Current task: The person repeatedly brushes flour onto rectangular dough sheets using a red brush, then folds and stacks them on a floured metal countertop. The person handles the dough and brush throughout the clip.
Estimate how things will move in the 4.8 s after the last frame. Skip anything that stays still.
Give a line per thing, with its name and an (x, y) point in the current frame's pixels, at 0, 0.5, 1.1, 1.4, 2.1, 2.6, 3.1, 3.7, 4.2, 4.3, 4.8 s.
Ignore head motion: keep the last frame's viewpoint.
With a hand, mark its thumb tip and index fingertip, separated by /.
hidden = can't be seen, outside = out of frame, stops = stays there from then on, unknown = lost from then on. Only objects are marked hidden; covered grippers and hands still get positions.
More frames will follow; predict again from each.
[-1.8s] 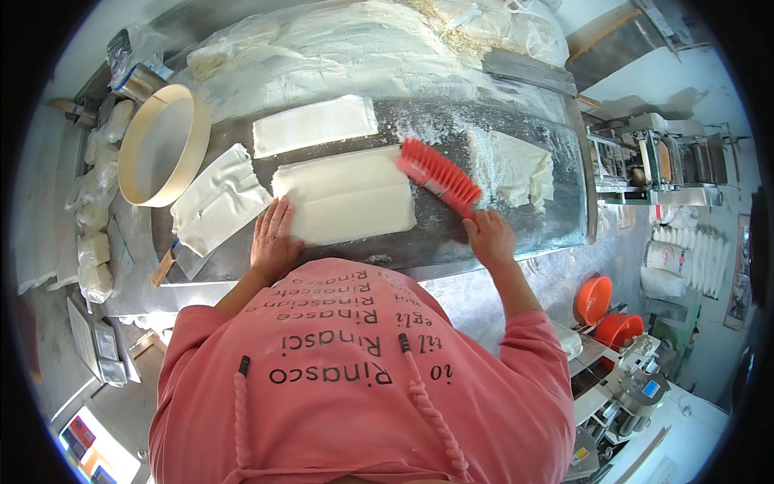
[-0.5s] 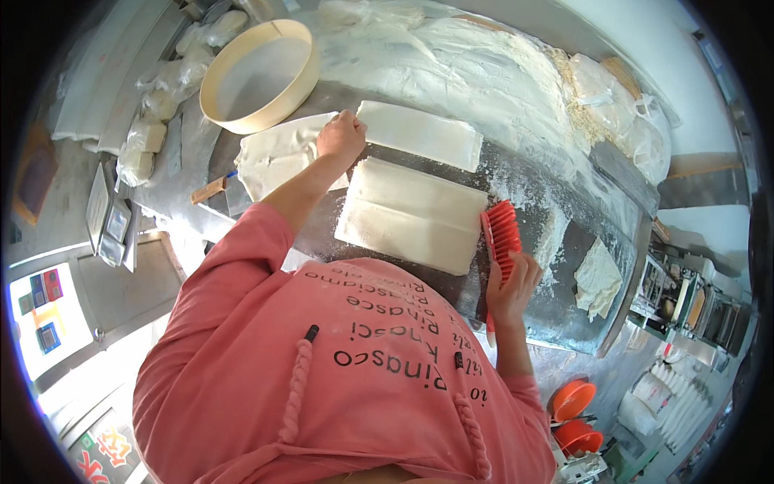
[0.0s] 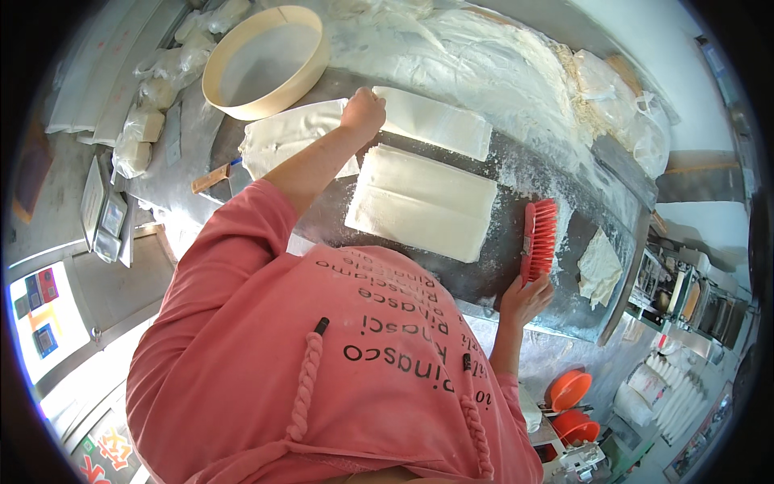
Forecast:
red hand brush: (538, 246) (536, 251) (536, 251) (536, 251) (536, 251) (536, 251) (536, 251) (536, 251) (536, 251) (537, 241) (509, 248)
rectangular dough sheet: (433, 122) (433, 107) (422, 186) (421, 202) (420, 208) (423, 206) (423, 204) (417, 211) stops
left hand: (381, 101)/(374, 104) (402, 76)/(404, 74) (369, 180)/(368, 179) (361, 204)/(361, 202) (363, 214)/(361, 212) (385, 215)/(392, 178) unknown
right hand: (523, 275)/(543, 268) (471, 131)/(477, 115) (502, 230)/(491, 212) (483, 249)/(476, 232) (483, 260)/(476, 241) (483, 209)/(491, 212) (485, 209)/(496, 201) (499, 216)/(513, 211) (516, 288)/(525, 291) (508, 280)/(514, 280) (492, 279)/(487, 278)

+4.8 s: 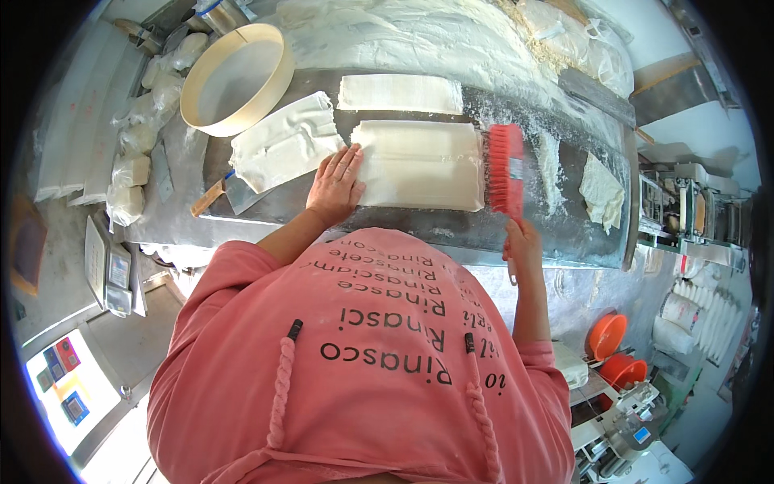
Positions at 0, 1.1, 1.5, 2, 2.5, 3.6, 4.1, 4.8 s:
red hand brush: (508, 181) (529, 161) (529, 161) (529, 161) (529, 161) (453, 175) (521, 163) (483, 155)
rectangular dough sheet: (400, 93) (402, 95) (395, 80) (415, 117) (418, 162) stops
rectangular dough sheet: hidden hidden (348, 71) (348, 71) (348, 71) (348, 71) (395, 89) (399, 82)
left hand: (360, 184)/(359, 152) (350, 102)/(342, 103) (356, 63)/(353, 65) (351, 136)/(349, 134) (358, 190)/(354, 187) (363, 187)/(362, 157) (354, 101)/(345, 103) (358, 98)/(352, 99)
right hand: (501, 221)/(497, 223) (463, 149)/(471, 133) (436, 98)/(438, 80) (498, 147)/(479, 125) (480, 197)/(465, 180) (485, 221)/(477, 224) (515, 210)/(533, 197) (430, 119)/(437, 100)

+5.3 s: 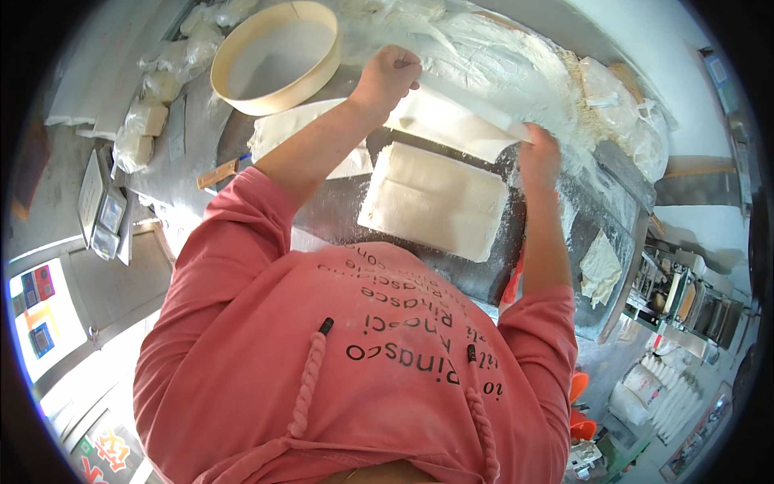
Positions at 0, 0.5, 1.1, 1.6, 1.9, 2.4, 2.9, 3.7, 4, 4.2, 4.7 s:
red hand brush: (513, 281) (513, 281) (513, 281) (526, 255) (412, 258) (542, 250) (533, 246) stops
rectangular dough sheet: (467, 105) (431, 203) (433, 205) (437, 204) (437, 204) (437, 204) (437, 204) (437, 204) hidden hidden hidden
rectangular dough sheet: (449, 128) (449, 128) (449, 128) (449, 128) (449, 128) (449, 128) (440, 124) (471, 124) (437, 200) stops
left hand: (418, 71)/(414, 68) (376, 203)/(370, 202) (377, 211)/(376, 199) (380, 203)/(389, 172) (374, 200)/(383, 171) (374, 192)/(381, 171) (387, 113)/(378, 111) (402, 94)/(399, 91) (376, 200)/(373, 199) (371, 208)/(367, 204) (381, 206)/(389, 174)
right hand: (526, 141)/(522, 125) (491, 247)/(481, 228) (503, 255)/(505, 233) (510, 268)/(514, 267) (436, 263)/(431, 266) (522, 274)/(535, 272) (469, 220)/(480, 201) (542, 163)/(536, 140) (501, 241)/(491, 219) (491, 248)/(483, 227) (521, 274)/(531, 276)

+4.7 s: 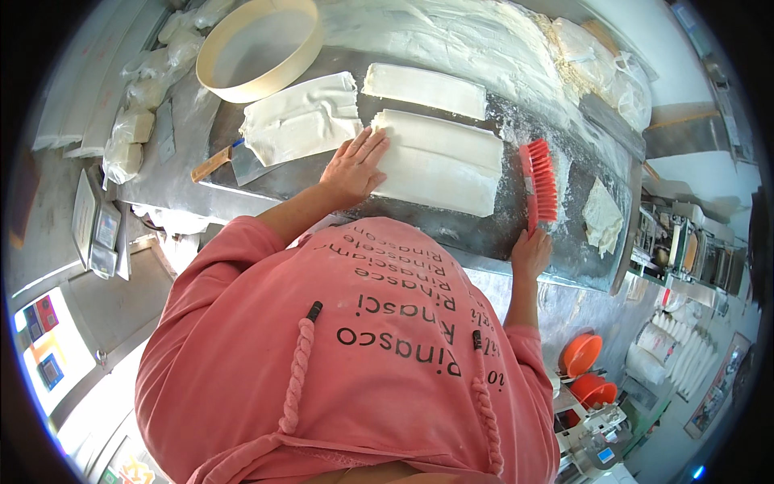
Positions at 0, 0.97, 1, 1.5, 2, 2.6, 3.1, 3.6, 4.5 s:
red hand brush: (538, 189) (532, 186) (545, 187) (541, 159) (543, 124) stops
rectangular dough sheet: (424, 90) (424, 90) (424, 90) (427, 90) (430, 88) (428, 90) (415, 83) (437, 73) (459, 112)
left hand: (380, 173)/(386, 140) (373, 170)/(380, 144) (373, 168)/(380, 143) (374, 90)/(364, 87) (377, 84)/(369, 80) (374, 73)/(368, 75) (457, 107)/(452, 96) (367, 68)/(378, 62) (373, 92)/(386, 84)
right hand: (527, 231)/(537, 232) (516, 229)/(517, 234) (529, 227)/(533, 233) (525, 201)/(540, 196) (472, 109)/(483, 105) (481, 104)/(487, 102) (481, 88)/(484, 83) (505, 77)/(505, 70) (549, 140)/(546, 131)

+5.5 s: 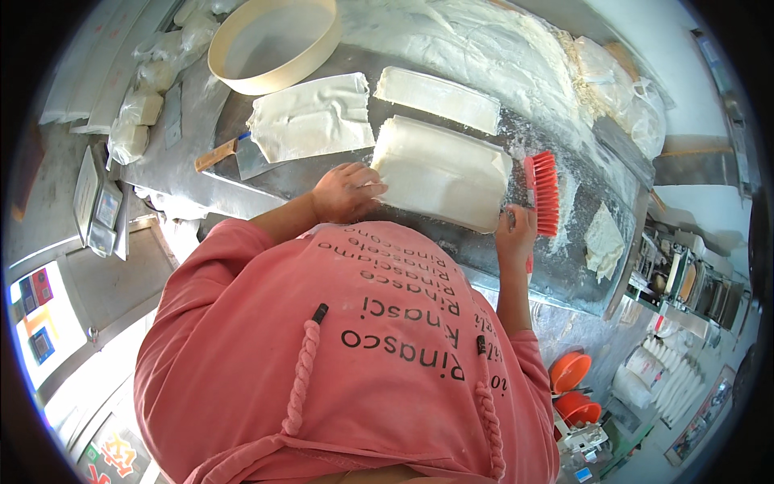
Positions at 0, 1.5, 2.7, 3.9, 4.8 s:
red hand brush: (543, 202) (557, 209) (525, 248) (542, 203) (542, 211)
rectangular dough sheet: (438, 98) (438, 98) (467, 83) (442, 173) (442, 173)
left hand: (372, 196)/(387, 184) (385, 140)/(382, 137) (412, 44)/(413, 42) (385, 175)/(393, 161) (379, 174)/(387, 154)
right hand: (505, 216)/(508, 206) (531, 257)/(538, 265) (529, 104)/(525, 94) (521, 243)/(536, 234) (532, 252)/(528, 258)

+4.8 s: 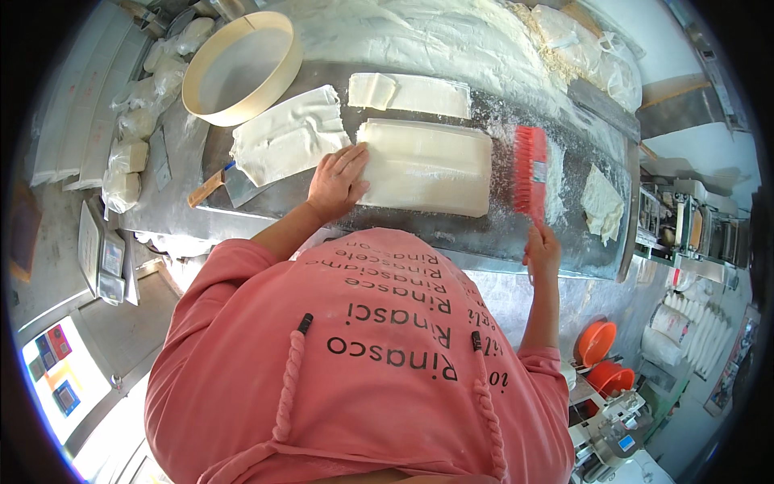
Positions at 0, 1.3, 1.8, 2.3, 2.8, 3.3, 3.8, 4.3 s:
red hand brush: (532, 183) (543, 170) (537, 166) stops
rectangular dough sheet: (410, 94) (410, 94) (411, 95) (412, 96) (409, 92) (400, 96) (400, 96) (393, 94)
left hand: (364, 178)/(367, 157) (381, 187)/(389, 154) (361, 97)/(351, 98) (357, 96)/(350, 98) (418, 107)/(414, 106) (455, 101)/(448, 104) (449, 102)/(448, 108) (446, 86)/(443, 92)
right hand: (530, 226)/(528, 233) (531, 221)/(539, 220) (493, 151)/(495, 151) (465, 111)/(472, 111) (467, 109)/(472, 108) (470, 101)/(467, 91) (457, 102)/(456, 106) (459, 89)/(446, 99)

